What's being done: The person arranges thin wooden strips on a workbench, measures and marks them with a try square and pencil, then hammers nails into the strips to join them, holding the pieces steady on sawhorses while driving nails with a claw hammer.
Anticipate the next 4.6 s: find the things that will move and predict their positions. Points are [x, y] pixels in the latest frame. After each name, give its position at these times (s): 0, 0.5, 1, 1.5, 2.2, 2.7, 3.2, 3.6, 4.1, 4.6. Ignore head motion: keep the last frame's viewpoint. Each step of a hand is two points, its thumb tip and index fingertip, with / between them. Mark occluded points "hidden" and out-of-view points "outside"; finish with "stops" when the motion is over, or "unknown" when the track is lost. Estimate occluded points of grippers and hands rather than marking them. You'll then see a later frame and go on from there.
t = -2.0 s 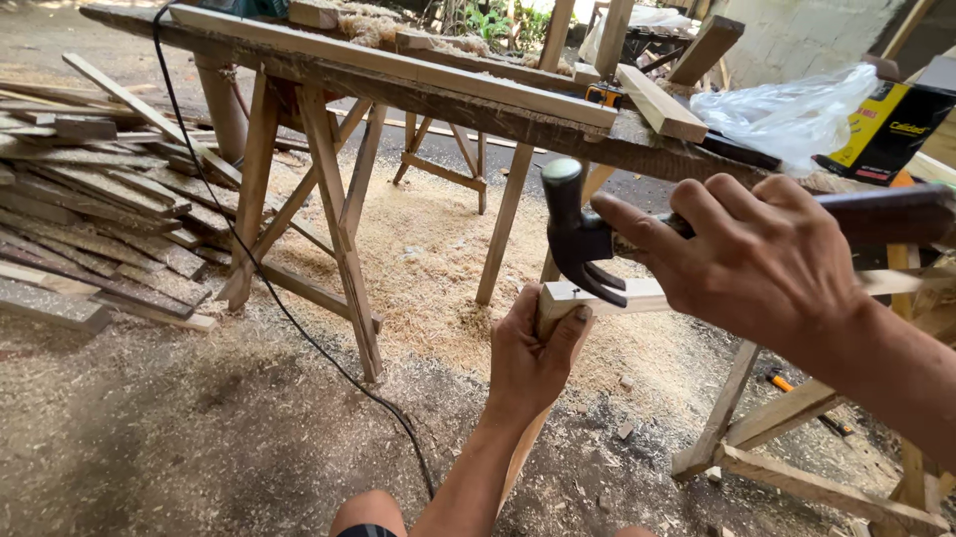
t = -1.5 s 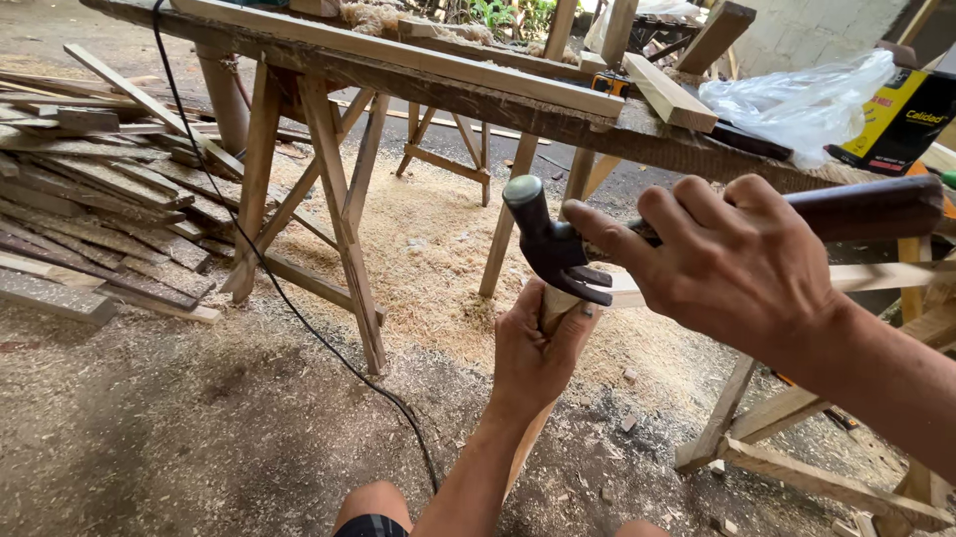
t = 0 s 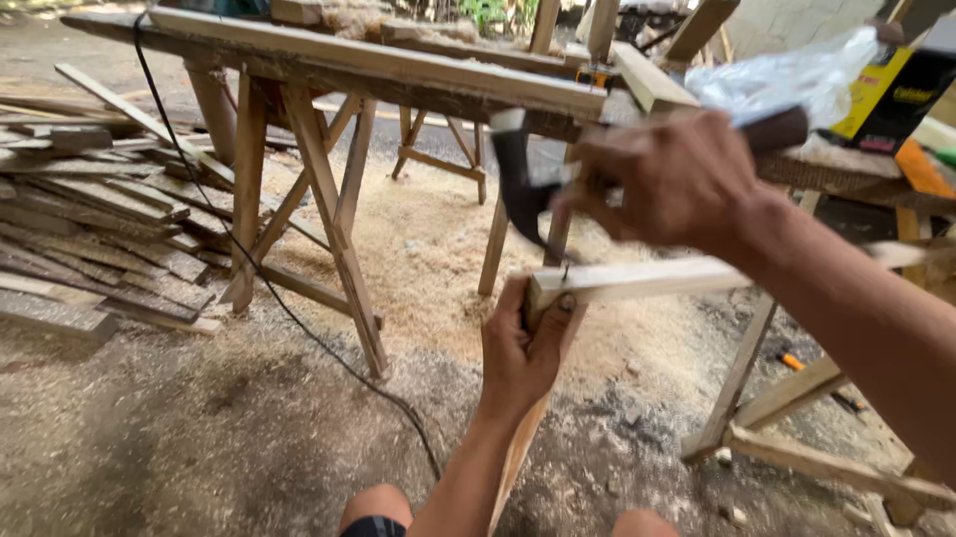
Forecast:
claw hammer with dark handle: [597, 186] [705, 189] hidden hidden [714, 231] [732, 191] [674, 261] [633, 93] [616, 139] [635, 234]
frame of joined thin wooden strips: [680, 276] [671, 280] [689, 276] [690, 276] [674, 277] [701, 274] [785, 253] [710, 267] [642, 252] [735, 245]
left hand: [566, 297]/[565, 290] [573, 299]/[565, 290] [579, 301]/[563, 289] [583, 303]/[571, 291] [587, 299]/[573, 290] [594, 301]/[578, 297] [582, 297]/[568, 299] [588, 296]/[567, 302] [534, 277]/[522, 280] [548, 279]/[543, 273]
right hand: [558, 197]/[603, 177] [681, 221]/[680, 218] [689, 201]/[677, 171] [722, 201]/[698, 174] [752, 254]/[751, 266] [720, 236]/[713, 232] [661, 246]/[651, 219] [643, 112]/[654, 116] [622, 160]/[622, 148] [603, 245]/[604, 214]

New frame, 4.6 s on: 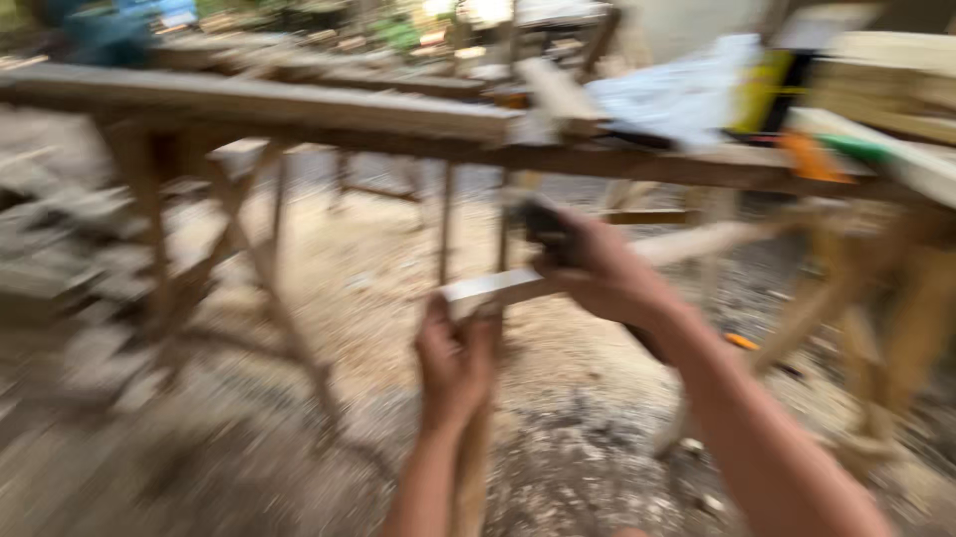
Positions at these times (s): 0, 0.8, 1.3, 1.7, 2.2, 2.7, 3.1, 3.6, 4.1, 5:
claw hammer with dark handle: [565, 251] [566, 259] [557, 256] [560, 263] [569, 264] [574, 267] [510, 313] hidden hidden [496, 371]
frame of joined thin wooden strips: [657, 251] [624, 262] [623, 264] [626, 264] [662, 266] [639, 250] [617, 277] [676, 266] [640, 325] [602, 337]
left hand: [484, 308]/[480, 301] [488, 309]/[465, 302] [482, 306]/[468, 296] [481, 314]/[466, 299] [471, 282]/[473, 282] [418, 298]/[457, 297] [428, 338]/[439, 344] [548, 189]/[545, 186] [782, 40]/[783, 39] [744, 154]/[739, 165]
right hand: [535, 266]/[531, 234] [529, 272]/[533, 254] [523, 270]/[527, 247] [521, 274]/[529, 252] [534, 276]/[541, 253] [537, 289]/[533, 267] [507, 306]/[512, 317] [517, 366]/[505, 389] [492, 355]/[483, 365] [530, 389]/[503, 358]

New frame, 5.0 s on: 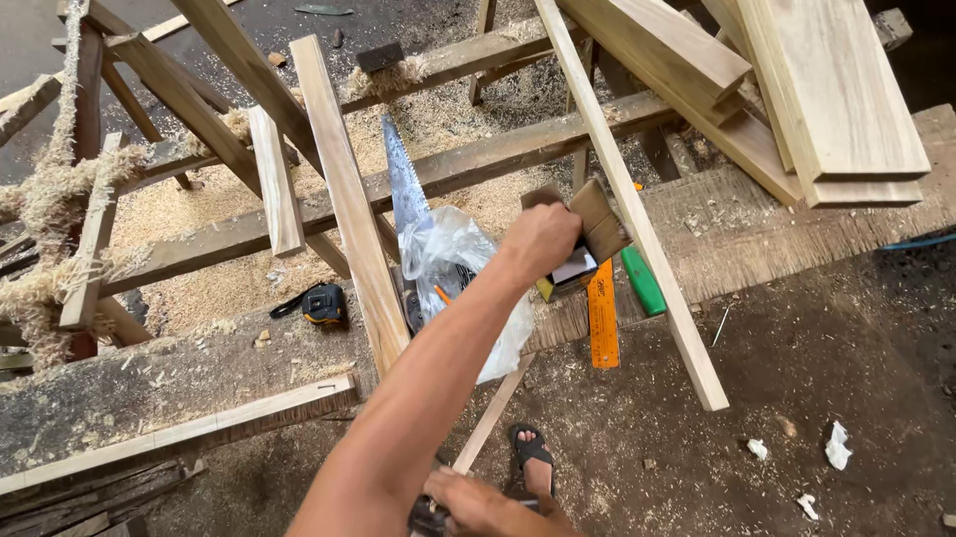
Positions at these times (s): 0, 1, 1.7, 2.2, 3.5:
claw hammer with dark handle: [430, 518] [449, 511] [443, 484] [437, 487] [434, 493]
frame of joined thin wooden strips: [490, 418] [494, 408] [479, 429] [465, 433] [467, 432]
small bunch of nails: hidden [381, 471] outside [340, 511] [321, 356]
left hand: [566, 229]/[564, 234] [372, 465]/[369, 456] outside [327, 516]/[323, 512] [291, 416]/[297, 418]
right hand: [453, 517]/[431, 497] [453, 520]/[430, 508] [439, 503]/[442, 493] [430, 504]/[411, 493] [424, 505]/[436, 493]

